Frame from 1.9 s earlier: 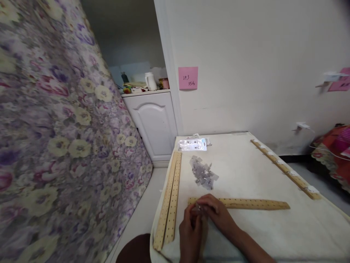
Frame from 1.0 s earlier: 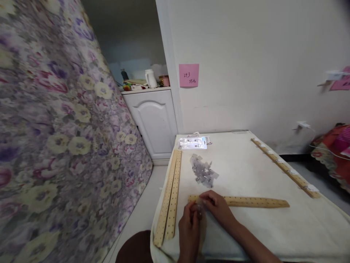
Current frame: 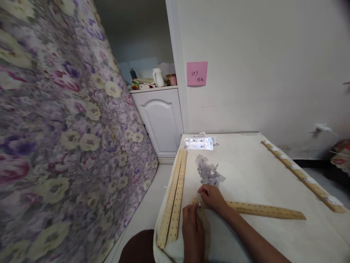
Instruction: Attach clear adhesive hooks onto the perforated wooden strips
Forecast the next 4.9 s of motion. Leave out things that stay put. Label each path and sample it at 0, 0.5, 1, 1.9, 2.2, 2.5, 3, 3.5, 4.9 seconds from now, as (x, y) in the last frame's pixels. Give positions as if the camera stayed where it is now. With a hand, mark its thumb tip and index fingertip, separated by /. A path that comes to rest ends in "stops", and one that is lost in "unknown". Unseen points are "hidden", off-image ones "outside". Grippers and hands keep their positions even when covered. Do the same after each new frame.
perforated wooden strip: (246, 209) (246, 209) (246, 209) (246, 209) (246, 209) (246, 209) (246, 209) (244, 207) (249, 224)
left hand: (195, 214)/(198, 205) (197, 209)/(199, 206) (197, 207)/(199, 205) (196, 208)/(199, 207) (197, 207)/(199, 207) (197, 207)/(198, 207) (196, 207)/(196, 205) (196, 207)/(194, 202) (193, 206)/(191, 199)
right hand: (204, 193)/(199, 194) (203, 193)/(198, 193) (203, 192)/(198, 192) (201, 196)/(198, 193) (202, 198)/(198, 192) (202, 199)/(198, 193) (203, 195)/(199, 191) (250, 215)/(245, 202) (219, 185)/(216, 185)

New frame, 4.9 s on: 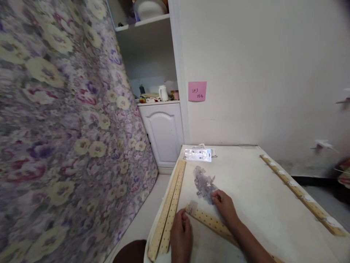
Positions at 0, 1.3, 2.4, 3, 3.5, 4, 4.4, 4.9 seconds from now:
clear adhesive hook: (211, 196) (212, 226) (209, 228) (204, 229) (204, 227) stops
left hand: (188, 217)/(186, 210) (214, 235)/(212, 227) (213, 243)/(206, 222) (206, 233)/(203, 224) (208, 229)/(203, 223) (206, 226)/(202, 220) stops
right hand: (215, 198)/(212, 198) (217, 231)/(215, 232) (214, 221)/(213, 222) (221, 213)/(216, 209) (215, 216)/(211, 212) (222, 210)/(217, 204) (210, 215)/(206, 211) (223, 208)/(218, 204)

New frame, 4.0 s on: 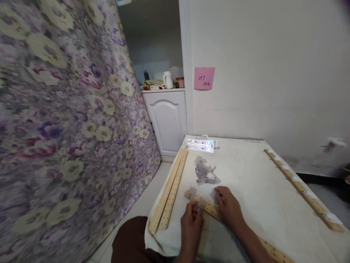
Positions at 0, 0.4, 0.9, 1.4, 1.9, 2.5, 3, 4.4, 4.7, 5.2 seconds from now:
clear adhesive hook: (199, 208) (199, 207) (199, 209) (199, 205) (202, 202) stops
left hand: (202, 209)/(199, 204) (202, 210)/(199, 205) (201, 211)/(199, 205) (200, 210)/(197, 203) (200, 213)/(197, 203) (199, 216)/(201, 207) (198, 225)/(201, 206) stops
right hand: (219, 196)/(214, 191) (207, 200)/(203, 197) (220, 196)/(215, 192) (208, 201)/(203, 198) (209, 196)/(204, 194) stops

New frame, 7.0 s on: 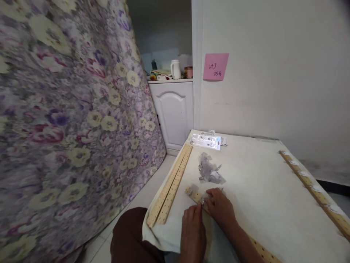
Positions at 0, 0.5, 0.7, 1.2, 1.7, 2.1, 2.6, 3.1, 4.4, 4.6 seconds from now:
left hand: (197, 223)/(202, 205) (200, 218)/(203, 206) (200, 213)/(202, 202) (200, 210)/(201, 202) (200, 210)/(201, 202) (200, 210)/(201, 202) (198, 219)/(203, 205) (198, 220)/(204, 206) (196, 223)/(203, 207) (197, 219)/(202, 209)

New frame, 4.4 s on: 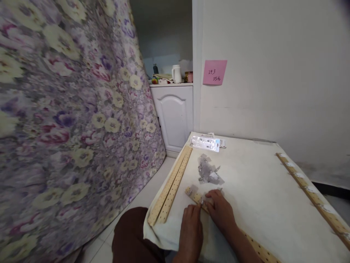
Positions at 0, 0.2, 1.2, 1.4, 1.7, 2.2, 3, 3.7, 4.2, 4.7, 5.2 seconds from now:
left hand: (196, 222)/(203, 206) (197, 218)/(202, 208) (189, 198)/(191, 196) (189, 198)/(191, 195) (189, 199)/(191, 195) (189, 198)/(191, 197) (187, 200)/(192, 195) (187, 199)/(191, 196) (193, 208)/(194, 203) (196, 212)/(200, 203) (196, 214)/(201, 203)
right hand: (210, 202)/(206, 197) (213, 200)/(209, 195) (200, 189)/(197, 187) (200, 189)/(197, 187) (199, 190)/(197, 187) (197, 190)/(197, 188) (198, 190)/(198, 188) (199, 189)/(199, 186) (214, 199)/(210, 196) (212, 198)/(207, 195) (211, 200)/(207, 196)

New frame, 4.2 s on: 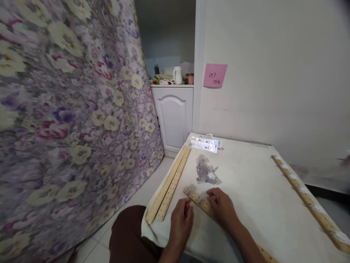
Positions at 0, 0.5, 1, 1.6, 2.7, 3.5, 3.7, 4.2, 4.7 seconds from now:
perforated wooden strip: (228, 226) (228, 226) (228, 226) (228, 226) (230, 226) (222, 226) (220, 225) stops
left hand: (191, 206)/(192, 202) (194, 210)/(198, 202) (193, 212)/(199, 202) (193, 213)/(199, 201) (190, 207)/(193, 198) (188, 206)/(190, 198) (189, 206)/(191, 199) (191, 205)/(193, 199) (191, 206)/(194, 201)
right hand: (212, 199)/(208, 196) (209, 198)/(205, 195) (208, 200)/(205, 196) (205, 202)/(203, 197) (243, 235)/(241, 224) (230, 239)/(230, 236) (229, 241)/(230, 234) (221, 191)/(219, 188) (224, 191)/(224, 192)

